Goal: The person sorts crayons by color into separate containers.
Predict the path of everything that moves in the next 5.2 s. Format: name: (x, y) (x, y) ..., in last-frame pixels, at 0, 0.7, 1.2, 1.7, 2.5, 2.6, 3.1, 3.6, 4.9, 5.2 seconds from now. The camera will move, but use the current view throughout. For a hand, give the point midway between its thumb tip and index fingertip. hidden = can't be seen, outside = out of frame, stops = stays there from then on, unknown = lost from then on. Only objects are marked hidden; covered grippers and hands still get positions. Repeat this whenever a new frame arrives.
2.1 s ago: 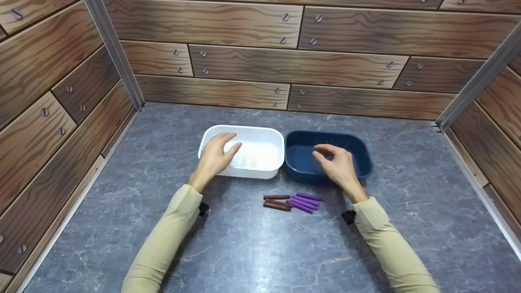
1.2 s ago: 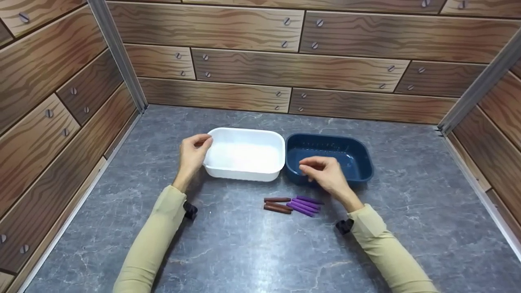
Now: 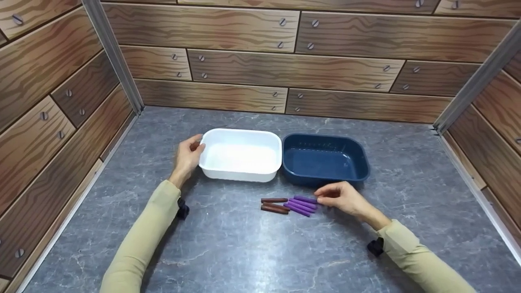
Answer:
purple crayon: (306, 199) (306, 199) (307, 199) (307, 200) (306, 195) (306, 194) (298, 193) (282, 180) (242, 154) (239, 154)
right hand: (322, 200) (321, 203) (322, 205) (321, 203) (320, 200) (320, 198) (312, 197) (298, 185) (260, 160) (256, 160)

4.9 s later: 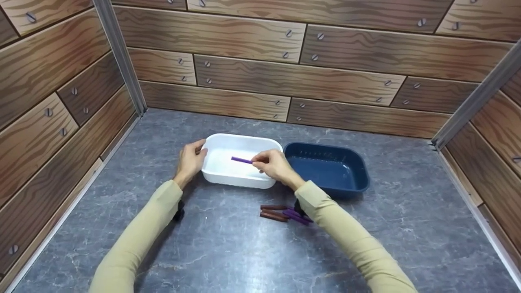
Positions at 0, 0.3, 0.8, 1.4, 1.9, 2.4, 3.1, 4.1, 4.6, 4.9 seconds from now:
right hand: (260, 167) (257, 166) (256, 171) (257, 172) (256, 172) (257, 173) (258, 168) (272, 168) (294, 176) (304, 184)

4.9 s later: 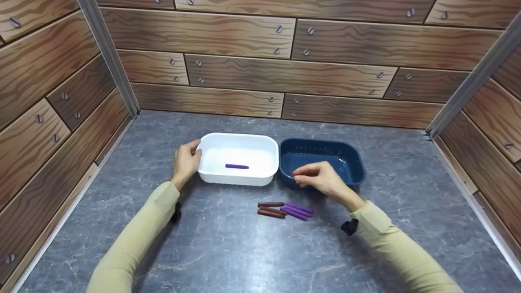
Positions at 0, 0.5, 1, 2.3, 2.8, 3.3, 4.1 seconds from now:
purple crayon: (300, 208) (300, 208) (300, 208) (299, 206) (299, 206) (301, 204) (295, 196)
right hand: (301, 179) (312, 193) (314, 209) (315, 210) (315, 209) (316, 207) (311, 201)

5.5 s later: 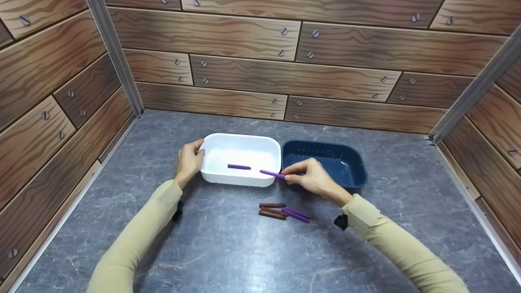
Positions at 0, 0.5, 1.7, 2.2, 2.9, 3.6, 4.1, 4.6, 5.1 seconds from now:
purple crayon: (274, 174) (263, 166) (241, 158) (239, 158) (238, 162) stops
right hand: (290, 180) (280, 171) (258, 162) (256, 162) (256, 166) stops

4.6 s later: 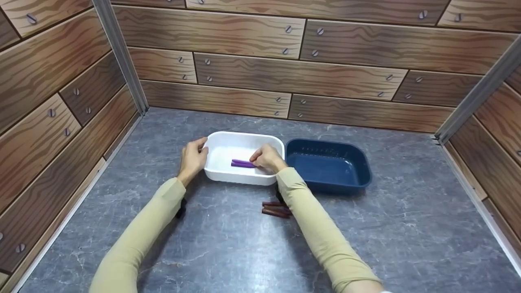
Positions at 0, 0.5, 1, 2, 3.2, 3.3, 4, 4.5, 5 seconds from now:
right hand: (261, 167) (261, 167) (259, 159) (266, 156) (304, 177) (307, 180) (313, 201) (315, 213) (315, 218)

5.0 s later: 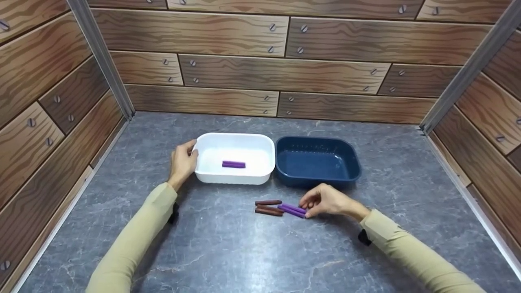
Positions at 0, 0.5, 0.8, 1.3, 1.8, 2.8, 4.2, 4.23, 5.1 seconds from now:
purple crayon: (295, 208) (295, 207) (295, 207) (294, 203) (291, 196) (265, 183) (243, 156) (242, 157) (235, 152)
right hand: (309, 214) (308, 210) (307, 210) (307, 204) (305, 199) (280, 186) (259, 160) (259, 160) (251, 157)

